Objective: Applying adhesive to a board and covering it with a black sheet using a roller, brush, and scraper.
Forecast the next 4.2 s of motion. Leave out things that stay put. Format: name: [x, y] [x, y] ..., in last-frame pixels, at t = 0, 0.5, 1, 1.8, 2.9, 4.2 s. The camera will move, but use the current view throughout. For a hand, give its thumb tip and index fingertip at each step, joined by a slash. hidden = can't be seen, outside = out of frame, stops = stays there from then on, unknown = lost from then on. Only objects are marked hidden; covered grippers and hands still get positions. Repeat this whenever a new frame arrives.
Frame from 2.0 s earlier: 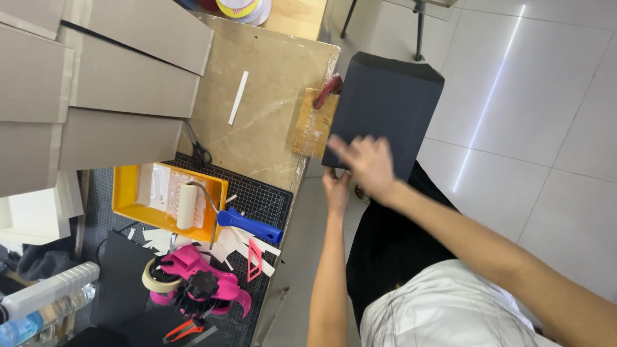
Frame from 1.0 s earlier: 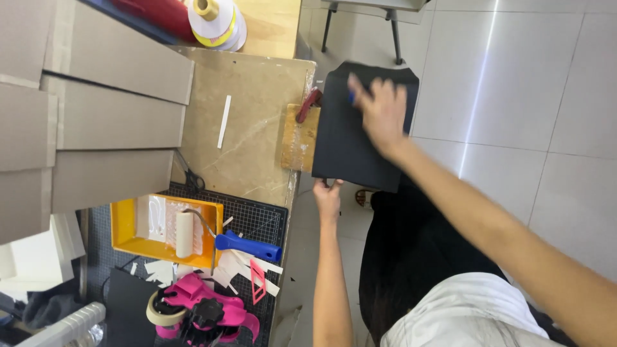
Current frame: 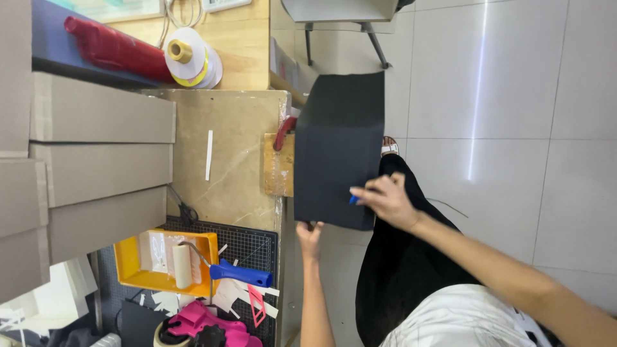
cardboard box with black cover sheet: [338, 154] [341, 179] [335, 159] [344, 163] [346, 158] [348, 159]
blue scraper: [355, 200] [290, 141] [290, 134] [356, 119] [314, 117] hidden
left hand: [323, 217]/[310, 206] [326, 222]/[311, 208] [320, 220]/[297, 221] [338, 148]/[333, 129] [334, 146]/[296, 110] [339, 142]/[315, 139]
right hand: [360, 196]/[354, 185] [290, 141]/[276, 144] [293, 132]/[279, 127] [352, 121]/[340, 110] [313, 121]/[302, 107] [382, 132]/[381, 134]

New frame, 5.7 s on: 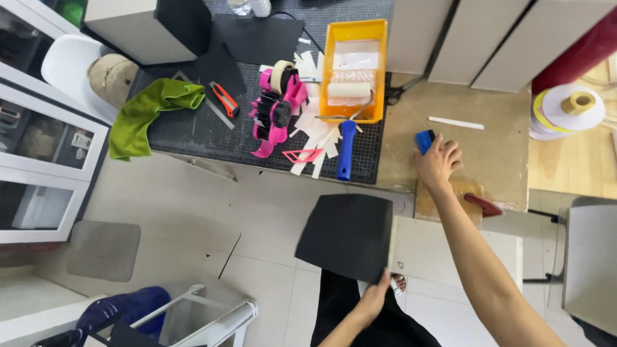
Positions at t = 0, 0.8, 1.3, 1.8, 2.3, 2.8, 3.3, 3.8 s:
cardboard box with black cover sheet: [410, 246] [395, 234] [395, 234] [395, 234] [413, 247] [426, 245] stops
wooden glue brush: [339, 118] [350, 54] [350, 45] [363, 67] [456, 211] [461, 275] [455, 279] [456, 279]
right hand: [414, 150]/[439, 134] [358, 53]/[358, 52] [350, 36]/[352, 43] [359, 59]/[367, 62] [428, 204]/[428, 207] [438, 273]/[438, 273] [435, 279]/[434, 277] [437, 278]/[438, 278]

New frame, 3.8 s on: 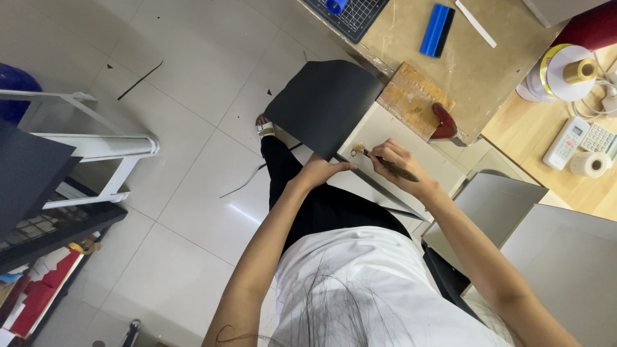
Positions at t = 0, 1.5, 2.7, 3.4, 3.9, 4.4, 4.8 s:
wooden glue brush: [387, 165] [380, 174] [409, 172] [364, 176] [363, 178] [362, 186] [365, 192]
left hand: [363, 164]/[342, 139] [356, 167]/[342, 140] [336, 169]/[345, 159] [329, 175]/[322, 167] stops
right hand: [370, 157]/[370, 157] [359, 168]/[359, 167] [388, 162]/[385, 162] [358, 163]/[357, 162] [356, 165]/[355, 166] [352, 172]/[352, 175] [359, 173]/[357, 174]

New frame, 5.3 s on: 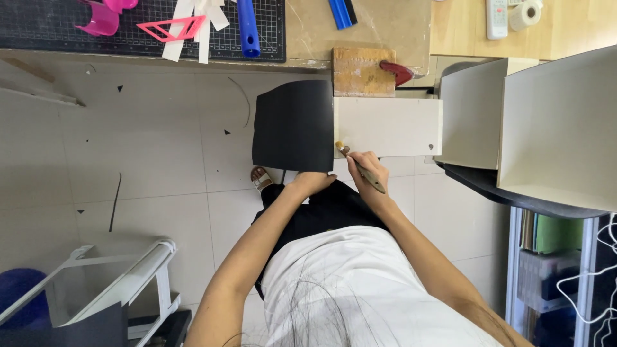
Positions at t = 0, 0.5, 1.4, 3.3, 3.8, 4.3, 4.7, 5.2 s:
cardboard box with black cover sheet: [348, 125] [350, 126] [350, 125] [346, 134] [346, 134] [350, 137] [307, 127] [294, 123]
wooden glue brush: [362, 168] [366, 172] [386, 166] outside outside [471, 123] [424, 143] [431, 146]
right hand: [349, 158]/[347, 157] [351, 160]/[350, 160] [370, 156]/[367, 156] outside outside [463, 120]/[461, 112] [416, 144]/[412, 139] [414, 147]/[415, 149]

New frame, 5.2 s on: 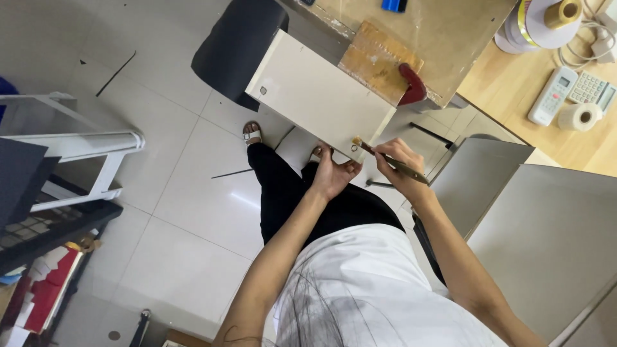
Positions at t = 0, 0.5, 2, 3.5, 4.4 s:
wooden glue brush: [391, 161] [389, 159] [363, 172] [348, 159] [349, 180]
right hand: [376, 153]/[375, 154] [375, 150]/[374, 153] [358, 158]/[357, 156] [343, 145]/[345, 139] [343, 164]/[343, 160]

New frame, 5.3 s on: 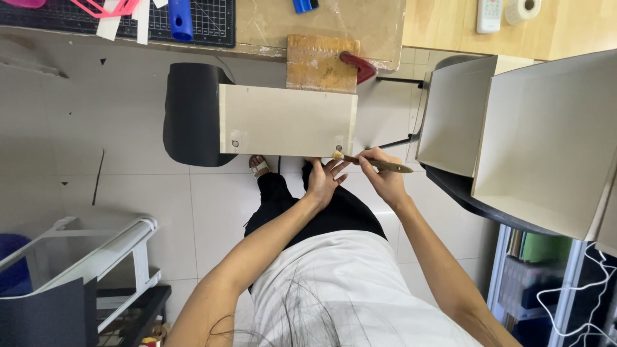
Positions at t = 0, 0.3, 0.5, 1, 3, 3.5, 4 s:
cardboard box with black cover sheet: [264, 119] [265, 118] [266, 119] [264, 118] [248, 99] stops
wooden glue brush: [374, 163] [384, 162] [390, 172] [348, 182] outside hidden hidden
paint roller with blue handle: [180, 19] [180, 19] [180, 19] [180, 19] [180, 19] outside outside
left hand: [308, 152]/[324, 146] [307, 152]/[324, 147] [308, 152]/[325, 146] [310, 151]/[323, 151] [144, 109]/[143, 94] outside outside
right hand: [361, 159]/[357, 158] [371, 156]/[367, 155] [376, 163]/[373, 161] [340, 170]/[339, 168] outside outside outside

